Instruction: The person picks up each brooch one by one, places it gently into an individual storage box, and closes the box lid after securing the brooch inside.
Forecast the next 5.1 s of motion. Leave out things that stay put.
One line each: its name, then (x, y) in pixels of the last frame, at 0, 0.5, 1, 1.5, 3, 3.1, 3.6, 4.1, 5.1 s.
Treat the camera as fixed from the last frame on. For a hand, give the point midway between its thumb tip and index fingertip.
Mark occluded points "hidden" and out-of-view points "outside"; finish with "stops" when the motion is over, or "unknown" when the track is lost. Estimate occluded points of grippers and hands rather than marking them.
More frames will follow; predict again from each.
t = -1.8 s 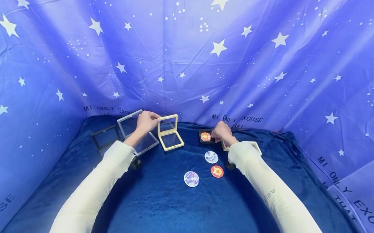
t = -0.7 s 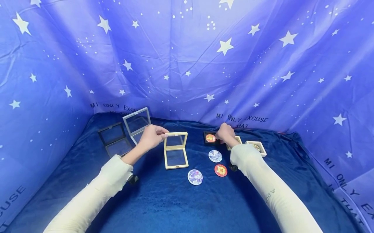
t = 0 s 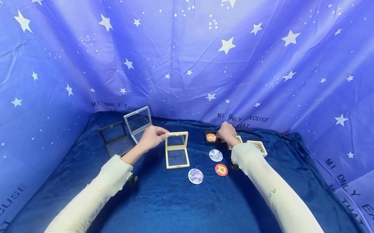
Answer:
blue and white round brooch: (216, 155) (216, 155) (216, 155) (215, 155) (201, 146) (196, 145) (180, 151) (178, 153) (176, 155)
right hand: (225, 136) (225, 130) (219, 145) (219, 156) (205, 148) (200, 147) (183, 154) (181, 155) (179, 160)

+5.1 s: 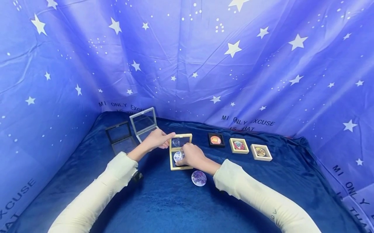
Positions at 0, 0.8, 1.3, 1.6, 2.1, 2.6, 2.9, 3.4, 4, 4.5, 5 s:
left hand: (177, 138) (177, 139) (176, 140) (177, 140) (177, 142) (177, 142) (177, 142) (178, 143) (178, 145) (178, 151) (178, 154)
right hand: (183, 161) (183, 162) (188, 140) (193, 135) (193, 139) (193, 139) (192, 140) (193, 141) (193, 144) (193, 150) (193, 153)

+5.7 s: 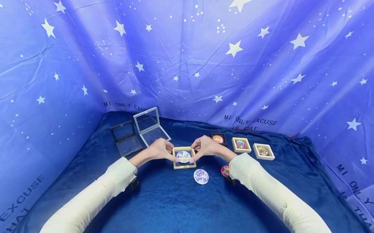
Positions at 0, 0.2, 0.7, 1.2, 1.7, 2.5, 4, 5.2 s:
left hand: (181, 155) (181, 155) (181, 156) (182, 160) (181, 163) (181, 165) (181, 164) (150, 124)

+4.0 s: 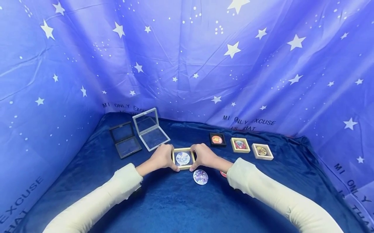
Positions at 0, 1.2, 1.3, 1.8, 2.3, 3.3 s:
pale yellow hinged display box: (183, 159) (184, 159) (184, 159) (183, 159) (183, 158) (195, 150)
blue and white round brooch: (183, 159) (183, 159) (183, 159) (183, 159) (183, 158) (195, 149)
left hand: (181, 165) (149, 125) (141, 122) (120, 124) (117, 126) (114, 118)
right hand: (194, 163) (197, 154) (196, 155) (196, 157) (196, 157) (208, 148)

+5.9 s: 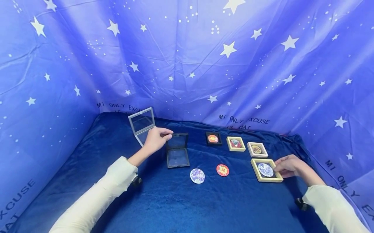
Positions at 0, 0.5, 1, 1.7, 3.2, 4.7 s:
purple and white round brooch: (198, 176) (198, 176) (198, 176) (198, 176) (197, 174) (180, 154)

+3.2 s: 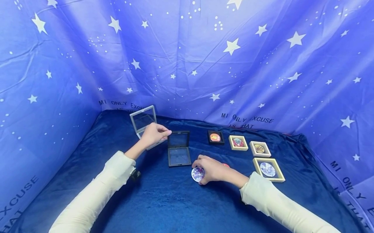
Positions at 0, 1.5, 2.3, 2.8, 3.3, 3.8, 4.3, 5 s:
purple and white round brooch: (198, 173) (181, 153) (178, 154) stops
right hand: (200, 177) (184, 154) (182, 158) (181, 158) (181, 158) (183, 157) (195, 136) (192, 137)

